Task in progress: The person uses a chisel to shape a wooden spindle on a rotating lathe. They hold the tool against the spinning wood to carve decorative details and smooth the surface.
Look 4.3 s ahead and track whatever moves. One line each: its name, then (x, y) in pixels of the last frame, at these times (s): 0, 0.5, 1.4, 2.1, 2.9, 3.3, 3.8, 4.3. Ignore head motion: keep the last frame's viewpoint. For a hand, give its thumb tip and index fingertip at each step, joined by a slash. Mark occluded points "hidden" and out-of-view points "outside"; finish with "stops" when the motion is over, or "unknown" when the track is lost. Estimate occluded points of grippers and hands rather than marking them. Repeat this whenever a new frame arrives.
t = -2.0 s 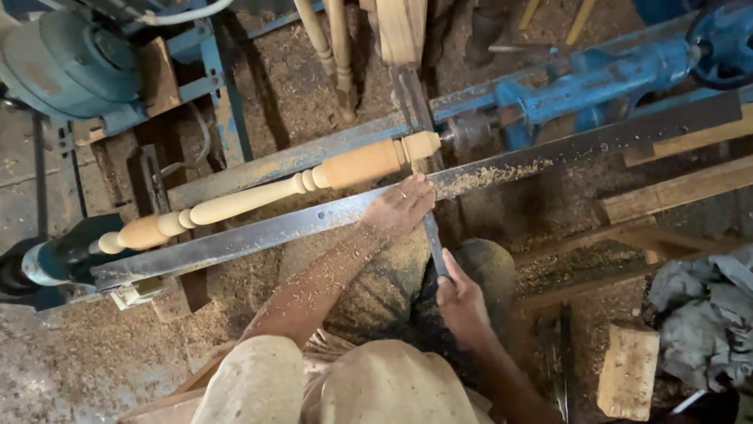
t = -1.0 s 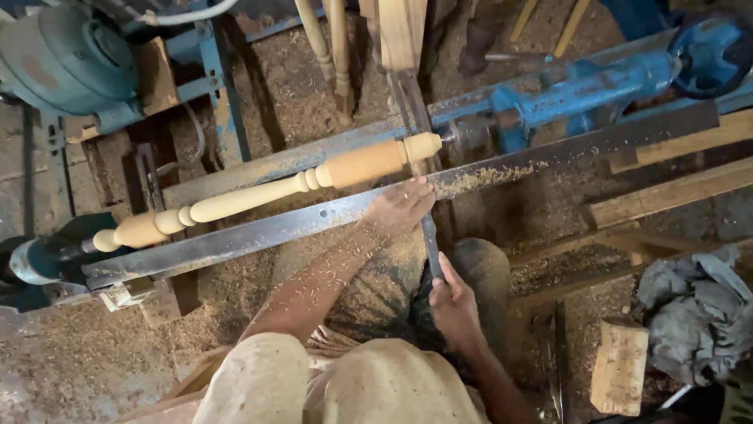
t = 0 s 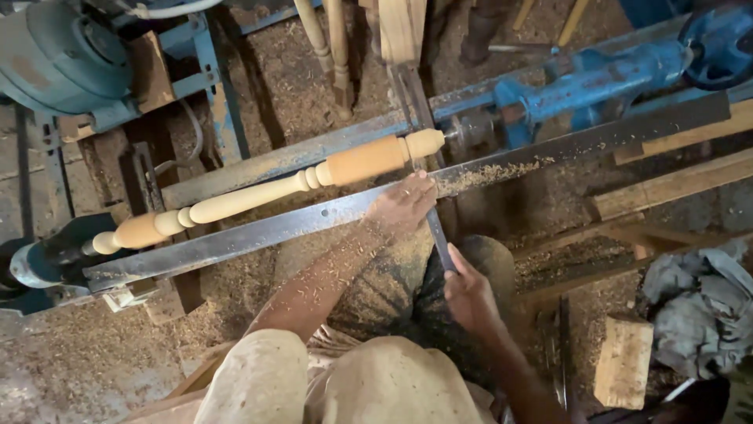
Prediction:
flat steel chisel: (439, 238) (439, 234) (443, 234) (505, 333) hidden hidden hidden hidden
round-nosed steel chisel: hidden hidden hidden hidden outside (467, 232) (470, 232) (464, 232)
left hand: (423, 212)/(433, 188) (420, 212)/(431, 187) (425, 214)/(434, 190) (501, 320)/(509, 285) (576, 405)/(590, 391) (458, 246)/(459, 234) (439, 206)/(458, 185) (436, 207)/(457, 184)
right hand: (450, 274)/(448, 247) (450, 274)/(451, 247) (453, 273)/(452, 245) (492, 383)/(510, 372) outside (478, 289)/(471, 285) (484, 268)/(482, 245) (475, 269)/(473, 246)

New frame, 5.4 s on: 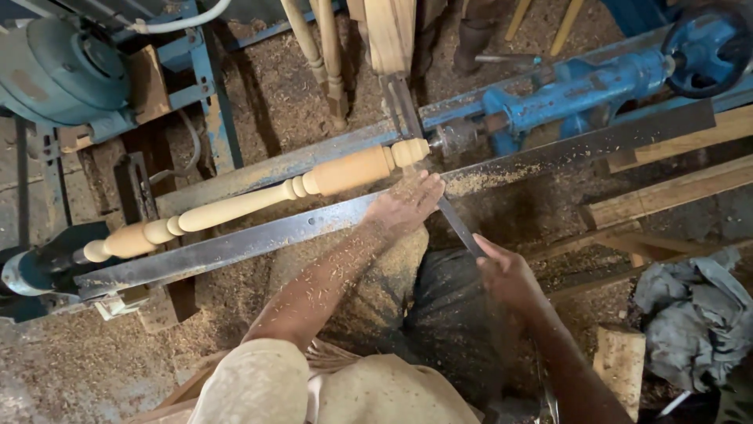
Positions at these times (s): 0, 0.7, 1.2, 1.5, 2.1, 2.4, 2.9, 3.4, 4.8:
round-nosed steel chisel: (458, 224) (453, 231) (458, 228) (455, 226) (454, 226) (453, 226) (448, 236) stops
right hand: (480, 262)/(477, 234) (464, 265)/(464, 242) (474, 262)/(472, 238) (469, 261)/(469, 236) (466, 260)/(467, 235) (464, 259)/(464, 236) (455, 271)/(460, 247) stops

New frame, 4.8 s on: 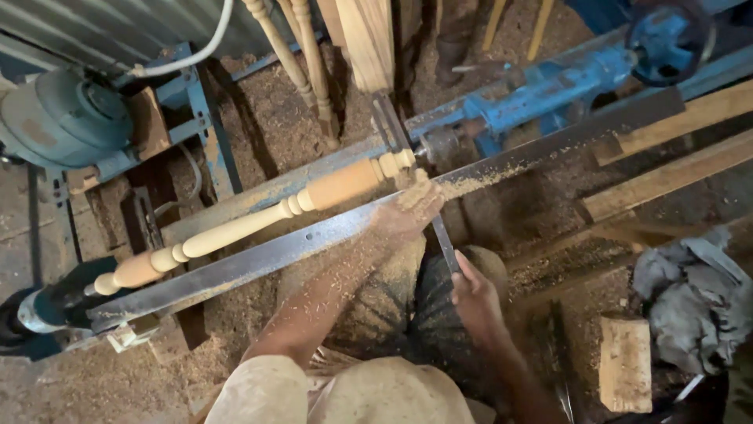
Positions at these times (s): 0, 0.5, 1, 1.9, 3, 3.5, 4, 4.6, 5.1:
round-nosed steel chisel: (445, 243) (450, 233) (448, 237) (454, 231) (453, 226) (447, 227) (482, 367) hidden hidden
left hand: (417, 212)/(431, 190) (422, 210)/(437, 189) (424, 211)/(436, 189) (425, 208)/(438, 187) (427, 204)/(437, 183) (419, 198)/(432, 175) (494, 284)/(491, 269) (431, 270)/(438, 255) (412, 222)/(436, 194)
right hand: (454, 272)/(455, 249) (469, 269)/(466, 245) (462, 273)/(462, 248) (471, 264)/(469, 240) (472, 260)/(467, 237) (459, 257)/(454, 234) (473, 394)/(484, 381) (541, 356)/(555, 350) (450, 247)/(458, 235)

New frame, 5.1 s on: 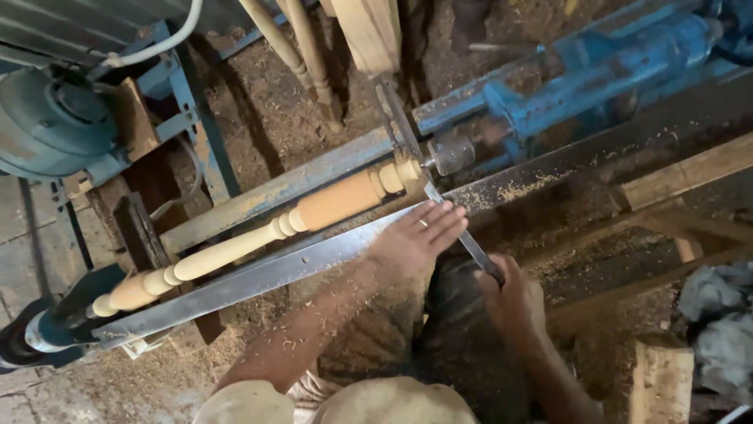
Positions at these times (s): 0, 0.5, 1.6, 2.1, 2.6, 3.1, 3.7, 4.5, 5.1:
steel skew chisel: (469, 243) (460, 231) (464, 229) (465, 241) (463, 234) (462, 237) (455, 241) stops
left hand: (436, 252)/(463, 221) (430, 237)/(451, 203) (429, 238)/(452, 202) (435, 235)/(457, 209) (434, 231)/(453, 204) (437, 234)/(455, 205) stops
right hand: (481, 273)/(490, 256) (480, 259)/(477, 231) (484, 251)/(479, 228) (471, 265)/(467, 239) (477, 252)/(472, 224) (474, 258)/(469, 232) (465, 262)/(464, 237) (459, 262)/(458, 238) (457, 259)/(454, 235)

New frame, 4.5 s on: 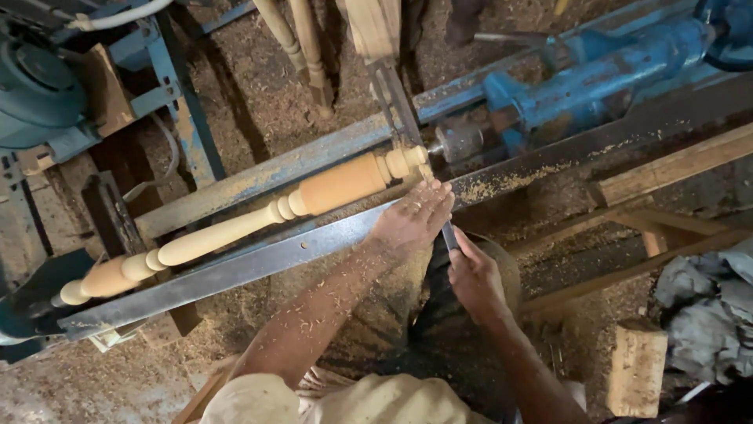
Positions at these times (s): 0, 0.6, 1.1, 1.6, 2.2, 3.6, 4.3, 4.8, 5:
left hand: (436, 224)/(450, 197) (436, 223)/(448, 194) (437, 222)/(451, 192) (444, 219)/(452, 191) (450, 220)/(456, 189) (432, 214)/(448, 181) (420, 224)/(445, 201) (419, 224)/(443, 188) (418, 226)/(442, 188)
right hand: (454, 252)/(452, 229) (453, 250)/(449, 226) (450, 252)/(448, 227) (448, 253)/(449, 227) (447, 254)/(447, 229) (444, 244)/(440, 222) (448, 251)/(434, 242) (450, 237)/(449, 216) (450, 238)/(449, 216)

